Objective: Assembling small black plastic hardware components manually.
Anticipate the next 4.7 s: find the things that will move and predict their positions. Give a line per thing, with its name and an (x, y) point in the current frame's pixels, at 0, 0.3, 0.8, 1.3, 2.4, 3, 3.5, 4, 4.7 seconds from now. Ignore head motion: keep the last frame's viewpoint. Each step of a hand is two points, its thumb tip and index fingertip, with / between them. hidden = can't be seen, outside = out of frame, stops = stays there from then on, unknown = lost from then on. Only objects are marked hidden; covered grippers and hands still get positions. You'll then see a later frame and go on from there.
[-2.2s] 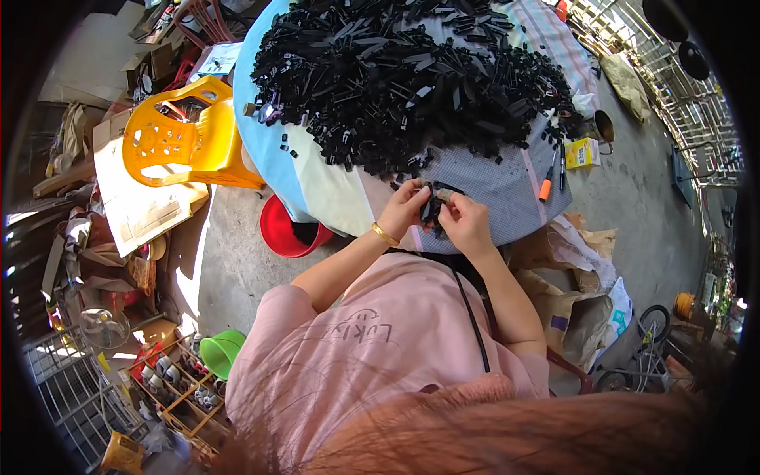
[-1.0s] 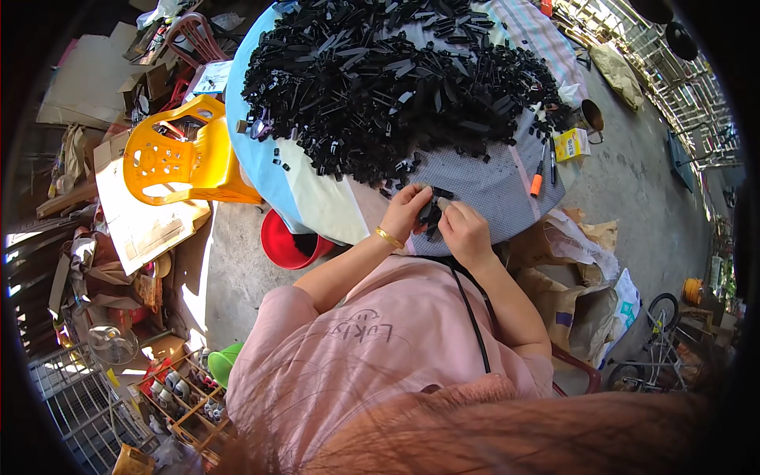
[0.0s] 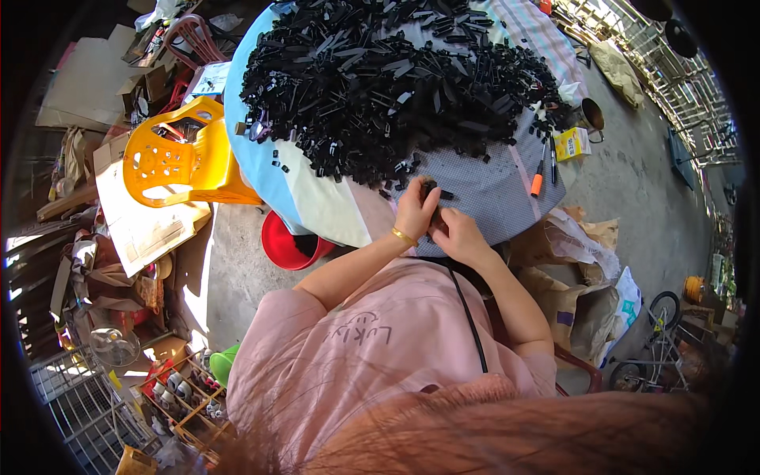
long black plastic clip: hidden hidden hidden (454, 197) hidden (437, 212) (419, 215) (419, 201) (435, 208)
left hand: (436, 192)/(427, 180) (445, 203)/(436, 185) (451, 147)/(456, 135) (449, 190)/(459, 188) (445, 206)/(443, 206) (441, 198)/(439, 219) (419, 198)/(432, 201) (411, 187)/(422, 187) (435, 193)/(438, 197)
right hand: (433, 228)/(440, 222) (475, 173)/(477, 168) (478, 166)/(483, 165) (472, 190)/(474, 186) (447, 219)/(454, 218) (449, 211)/(457, 203) (455, 143)/(460, 133) (445, 181)/(437, 172) (446, 210)/(451, 208)

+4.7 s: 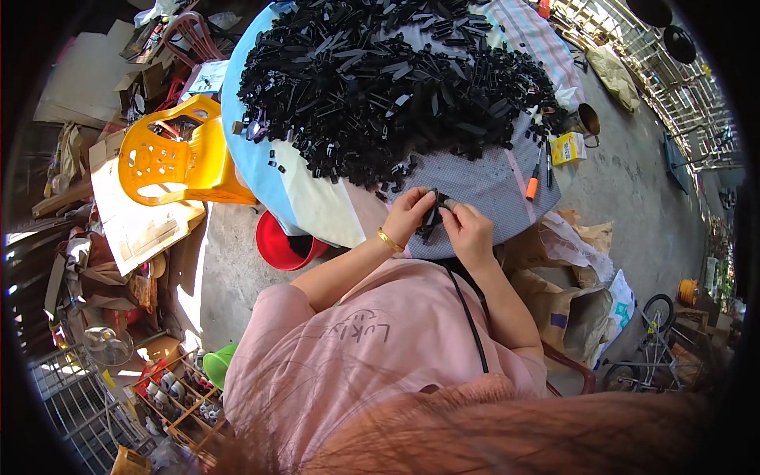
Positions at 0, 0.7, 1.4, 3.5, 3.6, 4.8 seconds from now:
left hand: (431, 195)/(434, 199) (432, 203)/(427, 200) (437, 168)/(441, 151) (439, 205)/(436, 202) (439, 208)/(436, 206) (393, 205)/(407, 214)
right hand: (442, 212)/(447, 210) (427, 234)/(435, 230) (476, 156)/(481, 152) (444, 214)/(451, 215) (444, 218)/(451, 218) (406, 190)/(406, 188)

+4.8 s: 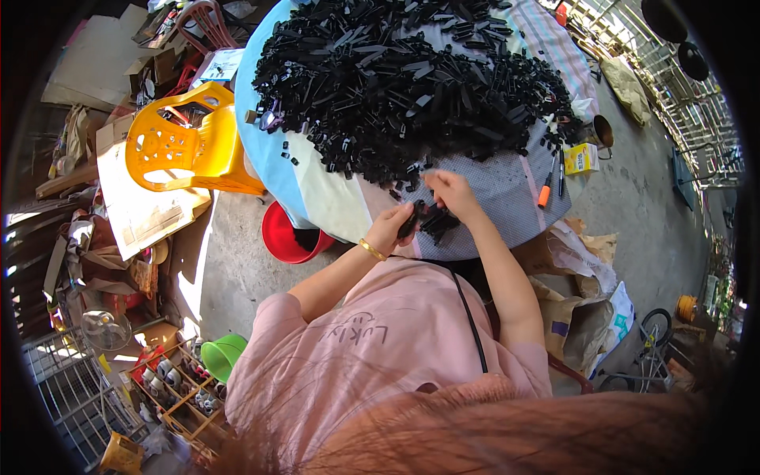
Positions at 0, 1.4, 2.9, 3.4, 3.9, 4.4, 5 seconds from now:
long black plastic clip: (411, 220) (444, 221) (497, 199) stops
long black plastic clip: hidden hidden hidden (441, 148) (440, 190) (445, 197) (435, 176)
left hand: (407, 204)/(421, 215) (442, 203)/(442, 204) (431, 154)/(439, 140) (440, 151)/(440, 143) (441, 169)/(448, 172) (440, 195)/(446, 195) (428, 167)/(435, 162)
right hand: (421, 191)/(421, 189) (448, 226)/(452, 220) (518, 161)/(525, 148) (495, 185)/(496, 183) (470, 204)/(475, 201) (455, 205)/(455, 196) (453, 185)/(454, 179)

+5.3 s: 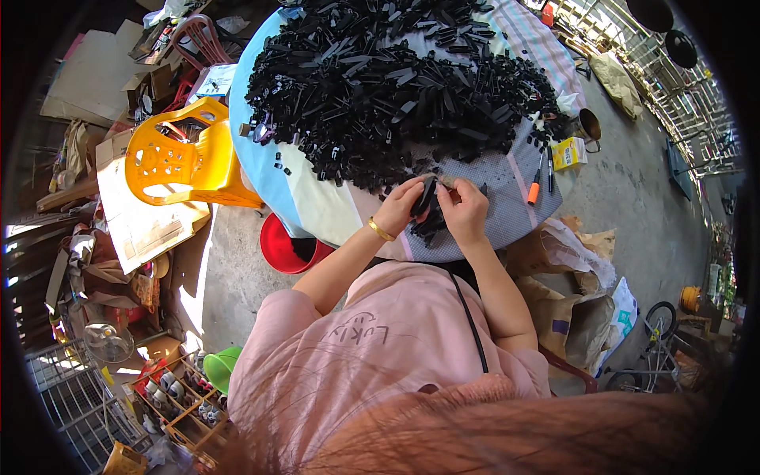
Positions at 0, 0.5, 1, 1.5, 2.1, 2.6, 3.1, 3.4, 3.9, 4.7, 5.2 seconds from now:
long black plastic clip: (424, 196) (430, 201) hidden hidden hidden (428, 234) (403, 216) (402, 209) (422, 214) (423, 212) (423, 220)
left hand: (418, 184)/(431, 180) (425, 191)/(429, 186) (434, 215)/(442, 213) (437, 212)/(435, 219) (444, 209)/(444, 211) (432, 218)/(441, 210) (394, 202)/(409, 199) (393, 195)/(406, 193) (419, 198)/(423, 198) (419, 195)/(423, 191) (421, 202)/(421, 197)
right hand: (441, 187)/(446, 186) (435, 200)/(443, 201) (437, 228)/(445, 227) (442, 225)/(447, 226) (443, 225)/(450, 226) (434, 231)/(439, 225) (419, 186)/(423, 180) (419, 203)/(423, 197) (431, 215)/(433, 208) (436, 215)/(443, 212) (428, 230)/(431, 220)

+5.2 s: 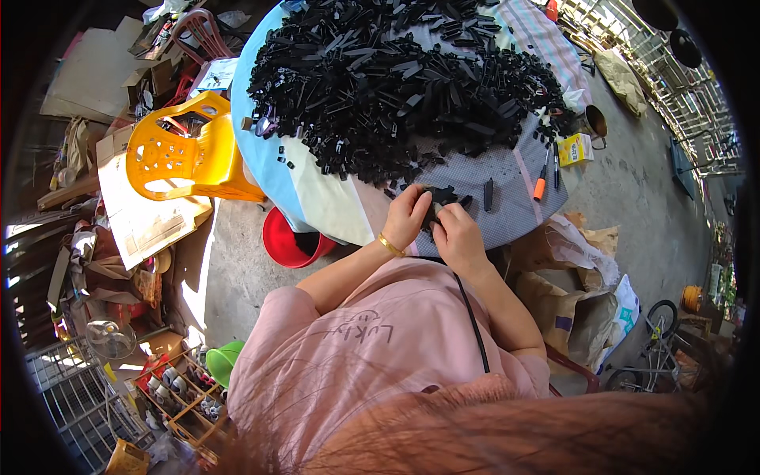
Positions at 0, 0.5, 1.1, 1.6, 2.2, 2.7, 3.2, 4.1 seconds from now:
long black plastic clip: hidden hidden hidden hidden (448, 192) (443, 213) (418, 213) (382, 229)
left hand: (427, 196)/(427, 191) (427, 207)/(425, 203) (446, 214)/(440, 196) (418, 138)/(414, 126) (438, 193)/(445, 182) (440, 202)/(452, 197) (419, 202)/(425, 194) (376, 217)/(387, 218)
right hand: (434, 225)/(437, 215) (426, 240)/(432, 235) (438, 167)/(439, 158) (460, 189)/(465, 184) (462, 198)/(467, 193) (454, 208)/(460, 203) (425, 219)/(429, 210) (417, 169)/(420, 165)

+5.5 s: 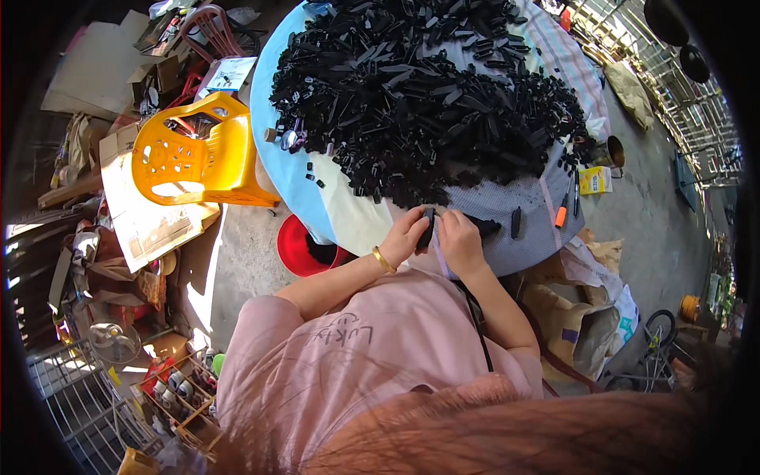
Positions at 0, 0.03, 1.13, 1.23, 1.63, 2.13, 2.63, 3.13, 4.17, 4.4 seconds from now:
bunch of assembled black plastic parts: (484, 227) (484, 227) (484, 227) (484, 227) (484, 227) (483, 244) (457, 256) (440, 254) hidden hidden
long black plastic clip: (425, 229) (427, 228) (441, 230) (443, 233) (444, 235) hidden hidden hidden hidden hidden
left hand: (426, 218)/(434, 207) (426, 219)/(433, 209) (443, 219)/(443, 212) (443, 219)/(445, 215) (454, 223)/(458, 224) (460, 263)/(477, 216) (446, 273)/(445, 227) (443, 270)/(441, 230) (284, 247)/(273, 250) (322, 200)/(315, 192)
right hand: (437, 220)/(442, 219) (437, 221)/(443, 221) (448, 236)/(452, 233) (456, 237)/(459, 233) (499, 229)/(515, 209) (476, 259)/(493, 220) (452, 271)/(463, 230) (438, 268)/(449, 228) (324, 261)/(320, 258) (409, 216)/(405, 205)

